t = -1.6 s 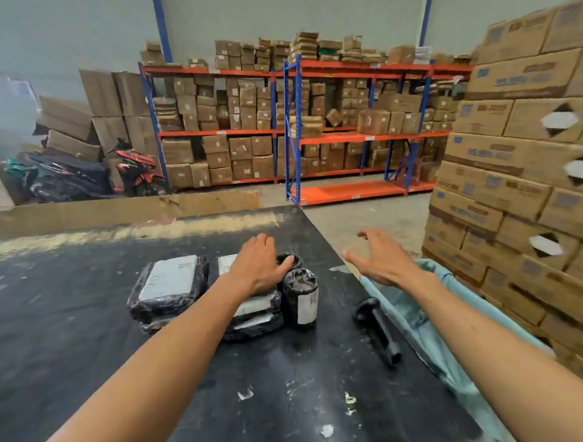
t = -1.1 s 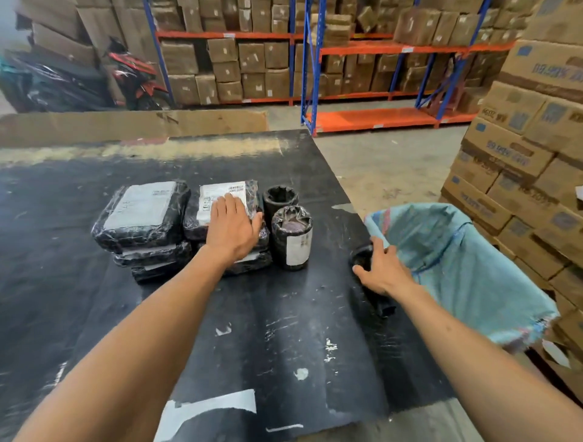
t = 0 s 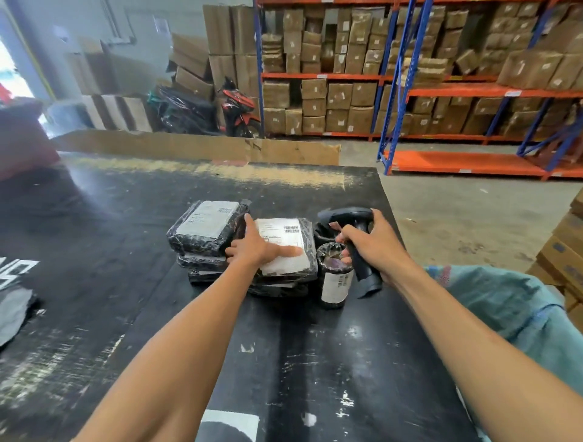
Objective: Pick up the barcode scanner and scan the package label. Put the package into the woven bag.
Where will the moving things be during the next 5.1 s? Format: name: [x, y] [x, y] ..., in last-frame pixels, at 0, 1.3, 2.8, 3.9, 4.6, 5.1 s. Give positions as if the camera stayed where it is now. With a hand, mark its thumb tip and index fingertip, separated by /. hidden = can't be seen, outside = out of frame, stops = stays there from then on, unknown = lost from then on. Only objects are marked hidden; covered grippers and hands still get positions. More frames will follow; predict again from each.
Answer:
black handheld barcode scanner: [355, 246] [249, 269] [285, 340] stops
black-wrapped flat package with white label: [281, 248] [194, 259] [341, 261] [454, 348] [429, 355] [425, 357]
left hand: [302, 250]/[244, 215] [230, 258]/[190, 210] [352, 263]/[318, 213] [441, 286]/[420, 263] [438, 286]/[421, 265] [436, 286]/[419, 266]
right hand: [343, 238]/[351, 219] [241, 218]/[268, 210] [365, 245]/[387, 217] [452, 341]/[458, 326] [423, 349]/[429, 336] [412, 351]/[418, 336]

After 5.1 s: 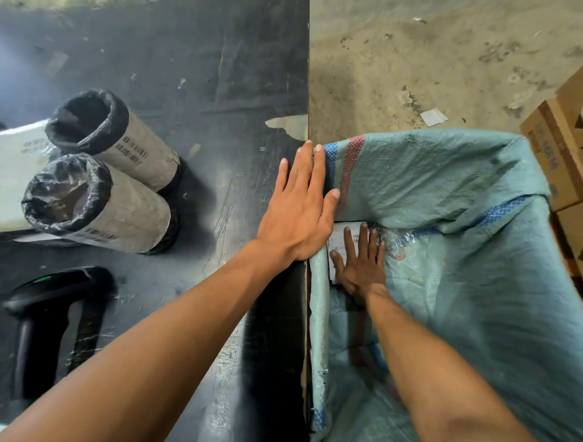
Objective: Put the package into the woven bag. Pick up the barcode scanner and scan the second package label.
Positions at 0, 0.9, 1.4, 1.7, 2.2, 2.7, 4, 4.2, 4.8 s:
black handheld barcode scanner: [44, 328] [44, 328] [44, 328] [44, 328] [55, 342] outside outside outside outside
black-wrapped flat package with white label: [352, 253] [353, 268] stops
black-wrapped flat package with white label: [18, 178] [18, 178] [18, 178] [15, 183] [41, 185] outside outside outside outside
left hand: [331, 189]/[314, 148] [321, 181]/[296, 162] outside outside [32, 187]/outside outside outside outside outside
right hand: [336, 249]/[351, 227] [349, 241]/[393, 214] outside/[72, 96] outside [28, 312]/[85, 264] outside outside outside outside

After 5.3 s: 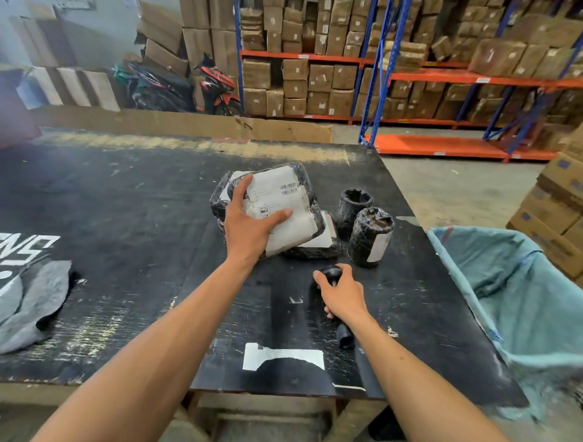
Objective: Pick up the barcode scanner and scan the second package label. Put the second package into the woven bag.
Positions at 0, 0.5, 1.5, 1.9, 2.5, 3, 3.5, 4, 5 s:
black-wrapped flat package with white label: [276, 208] [288, 218] [519, 244] [505, 293] [470, 338] [461, 352] [455, 356] [467, 354] hidden
left hand: [290, 212]/[254, 178] [301, 223]/[271, 187] [498, 223]/[463, 207] [470, 270]/[448, 248] [470, 273]/[448, 251] [468, 276]/[448, 252] [466, 276]/[448, 253] [468, 276]/[449, 252] [327, 207]/[312, 202]
right hand: [316, 270]/[332, 268] [321, 266]/[350, 253] [515, 242]/[532, 225] [498, 291]/[504, 278] [454, 343]/[457, 322] [444, 381]/[438, 335] [438, 382]/[433, 342] [450, 320]/[451, 302] [357, 206]/[365, 191]

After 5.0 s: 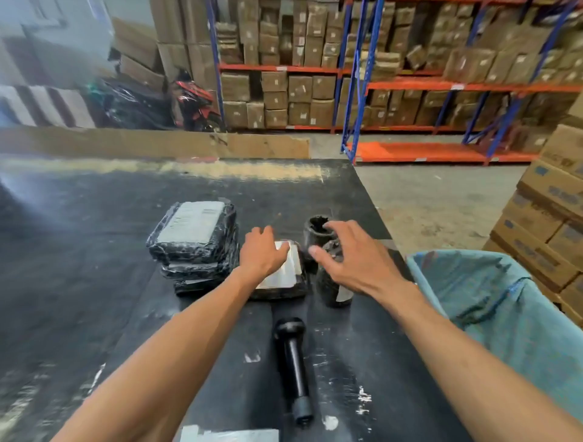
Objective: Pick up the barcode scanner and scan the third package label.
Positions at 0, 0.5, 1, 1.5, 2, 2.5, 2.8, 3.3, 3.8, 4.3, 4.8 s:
black handheld barcode scanner: [294, 365] [295, 366] [337, 301] [322, 288] [330, 312] [336, 320] [335, 320] [310, 322] [259, 342] stops
black-wrapped flat package with white label: [278, 271] [273, 269] [282, 287] [271, 288] [264, 300] [269, 309] [266, 307] [199, 274] [148, 258] [196, 249] [360, 271]
black-wrapped cylindrical package with white label: [334, 276] [334, 276] [334, 276] [334, 276] [334, 276] [334, 276] [334, 276] [334, 276] [334, 276] [334, 276] [356, 267]
left hand: [287, 241]/[271, 234] [287, 273]/[247, 241] [299, 293]/[269, 253] [289, 296]/[263, 248] [279, 302]/[246, 256] [280, 309]/[246, 261] [279, 307]/[245, 258] [216, 273]/[164, 228] [174, 261]/[114, 218] [212, 254]/[180, 210] [351, 243]/[337, 212]
right hand: [312, 247]/[324, 226] [274, 345]/[296, 319] [318, 293]/[319, 283] [299, 266]/[307, 253] [298, 265]/[309, 253] [303, 273]/[312, 259] [302, 271]/[311, 257] [281, 277]/[295, 266] [224, 310]/[251, 301] [258, 247]/[279, 227] [363, 271]/[384, 230]

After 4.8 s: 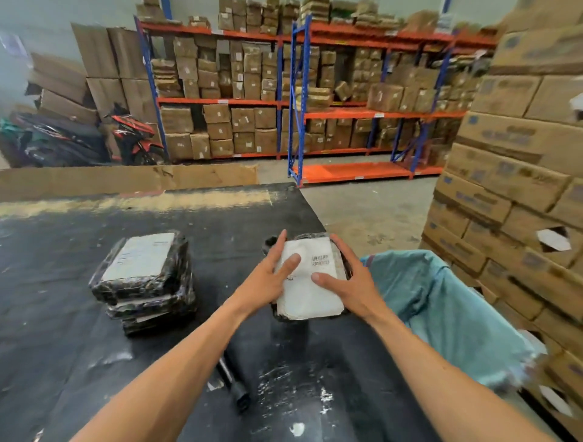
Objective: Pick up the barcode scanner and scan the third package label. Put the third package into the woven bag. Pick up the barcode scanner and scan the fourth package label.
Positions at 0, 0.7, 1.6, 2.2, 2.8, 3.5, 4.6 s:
black handheld barcode scanner: [228, 375] [228, 375] [228, 375] [228, 375] [228, 375] [228, 375] [224, 362]
black-wrapped flat package with white label: [309, 277] [411, 264] [387, 316] [377, 326] [377, 328] [400, 315] hidden
thick black-wrapped package with white label: [139, 264] [139, 264] [139, 264] [139, 264] [139, 264] [139, 264] [165, 259]
black-wrapped cylindrical package with white label: [313, 271] [331, 265] [324, 271] stops
left hand: [299, 254]/[285, 229] [348, 273]/[322, 256] [379, 277]/[362, 263] [378, 279]/[360, 265] [375, 281]/[360, 266] [380, 276]/[368, 268] [154, 260]/[119, 246]
right hand: [313, 277]/[327, 240] [412, 262]/[421, 240] [386, 314]/[386, 294] [371, 339]/[378, 304] [370, 341]/[374, 311] [390, 284]/[402, 263] [196, 361]/[211, 320]

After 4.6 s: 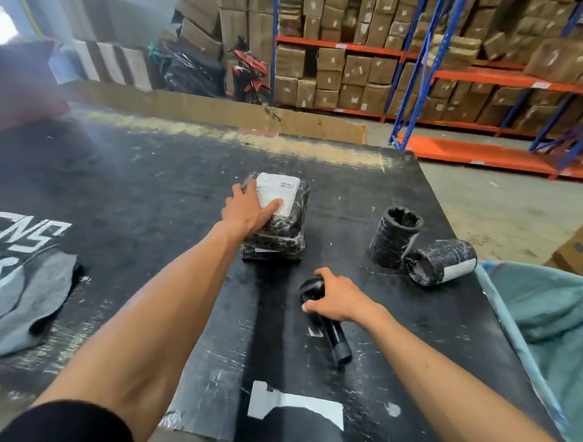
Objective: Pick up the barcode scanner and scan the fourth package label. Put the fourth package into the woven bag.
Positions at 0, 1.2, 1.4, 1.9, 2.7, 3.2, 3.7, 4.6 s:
black handheld barcode scanner: [326, 317] [339, 211] [345, 209] [363, 208] [331, 306] [329, 300] stops
thick black-wrapped package with white label: [276, 200] [279, 200] [283, 198] [295, 195] [265, 195] [308, 204] [476, 258] [493, 386]
left hand: [281, 200]/[251, 178] [292, 210]/[263, 170] [296, 205]/[268, 164] [310, 203]/[284, 161] [276, 197]/[239, 162] [330, 207]/[298, 171] [505, 236]/[488, 215] [514, 310]/[491, 280]
right hand: [303, 306]/[316, 273] [326, 168]/[339, 163] [331, 163]/[346, 158] [349, 161]/[364, 156] [317, 267]/[333, 267] [371, 225]/[386, 214] [517, 257]/[544, 229] [531, 374]/[523, 345]

